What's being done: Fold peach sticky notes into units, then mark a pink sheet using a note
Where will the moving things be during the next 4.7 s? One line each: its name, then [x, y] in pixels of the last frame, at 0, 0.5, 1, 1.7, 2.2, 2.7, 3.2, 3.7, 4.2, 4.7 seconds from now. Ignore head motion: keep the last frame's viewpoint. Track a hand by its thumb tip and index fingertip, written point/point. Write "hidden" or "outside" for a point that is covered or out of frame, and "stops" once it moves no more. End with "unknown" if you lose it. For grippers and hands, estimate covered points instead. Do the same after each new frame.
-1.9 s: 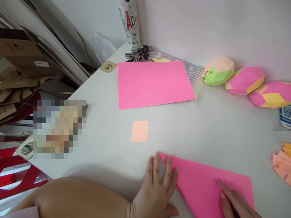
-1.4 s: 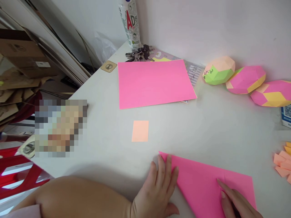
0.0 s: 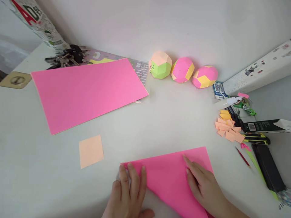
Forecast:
folded pink paper sheet: [175, 179] [175, 179] [174, 178] [175, 173] [174, 176] [175, 181] [175, 182] [175, 182] [177, 183] [177, 185]
left hand: [152, 206]/[144, 167] [153, 205]/[145, 167] [152, 201]/[135, 170] [152, 199]/[133, 167] [152, 201]/[135, 168] [150, 211]/[146, 179] outside/[156, 190] outside/[173, 217] outside outside
right hand: [190, 171]/[182, 155] [191, 170]/[182, 152] [188, 170]/[182, 152] [187, 171]/[184, 152] [185, 170]/[182, 152] [187, 170]/[182, 155] [187, 169]/[181, 155] [185, 168]/[180, 153] stops

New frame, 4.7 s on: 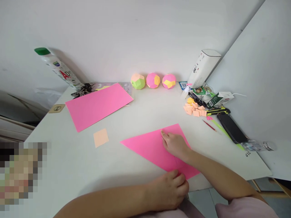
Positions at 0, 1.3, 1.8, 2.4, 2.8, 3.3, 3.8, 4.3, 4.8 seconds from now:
left hand: [183, 201]/[181, 192] [128, 149]/[125, 143] [127, 148]/[126, 151] [152, 171]/[148, 177] [179, 190]/[176, 187] [150, 152]/[150, 135] [150, 152]/[148, 135] [152, 154]/[147, 134] [138, 147]/[132, 130]
right hand: [164, 138]/[161, 130] [165, 137]/[162, 131] [165, 137]/[162, 131] [165, 138]/[162, 130] [164, 138]/[161, 130] [165, 138]/[162, 131] [163, 137]/[162, 130] [171, 159]/[160, 145] [178, 169]/[167, 156]

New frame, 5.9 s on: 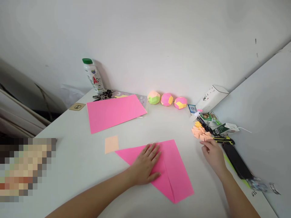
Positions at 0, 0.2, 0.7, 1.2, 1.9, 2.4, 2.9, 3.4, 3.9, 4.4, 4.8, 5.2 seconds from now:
red pen refill: [208, 146] [179, 150] [154, 167] [149, 164] [156, 176] [161, 177] [168, 140] stops
left hand: [161, 174]/[162, 152] [161, 174]/[162, 152] [147, 162]/[152, 151] [130, 165]/[131, 147] [145, 164]/[148, 150] [159, 170]/[159, 150] [164, 178]/[161, 149] [163, 177]/[161, 149] unknown
right hand: [205, 145]/[199, 143] [177, 148]/[173, 141] [155, 162]/[149, 158] [150, 160]/[146, 154] [153, 177]/[150, 167] [160, 181]/[153, 169] [167, 136]/[160, 142] [162, 141]/[163, 143] stops

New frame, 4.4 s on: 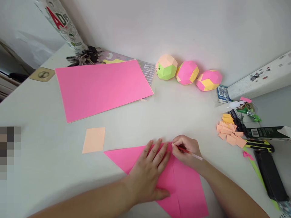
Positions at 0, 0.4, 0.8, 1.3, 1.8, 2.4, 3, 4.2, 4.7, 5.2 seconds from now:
folded pink paper sheet: [170, 174] [170, 174] [170, 174] [167, 169] [167, 162] [164, 163] [166, 165] stops
red pen refill: [187, 151] [187, 152] [187, 152] [202, 139] [193, 138] outside outside outside outside [212, 207]
left hand: [172, 193]/[170, 150] [172, 194]/[171, 151] [172, 194]/[171, 151] [169, 191]/[168, 148] [171, 195]/[169, 161] [175, 210]/[169, 158] [176, 211]/[169, 158] [176, 208]/[169, 157] [176, 208]/[169, 157] [176, 200]/[170, 158]
right hand: [174, 144]/[176, 150] [174, 145]/[176, 150] [174, 145]/[176, 150] [191, 130]/[194, 132] [182, 130]/[183, 131] [191, 212]/outside outside outside outside [196, 197]/[199, 203]

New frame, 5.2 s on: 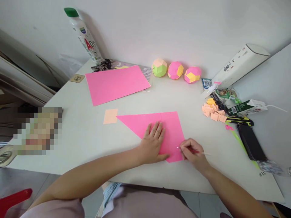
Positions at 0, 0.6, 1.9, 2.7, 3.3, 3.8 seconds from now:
red pen refill: [193, 151] [181, 115] [172, 113] [180, 106] [190, 101] [187, 102]
left hand: [170, 155]/[164, 129] [162, 132]/[160, 122] unknown
right hand: [182, 147]/[184, 151] [170, 114]/[171, 117] [164, 113]/[166, 115] [173, 101]/[173, 103] [188, 94]/[183, 98] [182, 96]/[181, 99]

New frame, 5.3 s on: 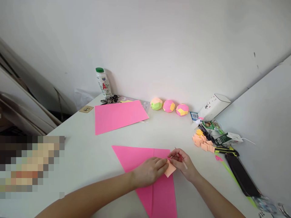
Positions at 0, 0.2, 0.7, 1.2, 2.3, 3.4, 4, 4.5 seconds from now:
red pen refill: [181, 159] [181, 157] [175, 154] [173, 161] [177, 160] [178, 161] stops
peach square sticky note: [170, 169] [168, 162] [164, 157] stops
left hand: [161, 168]/[169, 166] [156, 161]/[168, 157] [162, 176]/[168, 161] [163, 182]/[168, 158] [161, 185]/[167, 161] [159, 183]/[166, 160] stops

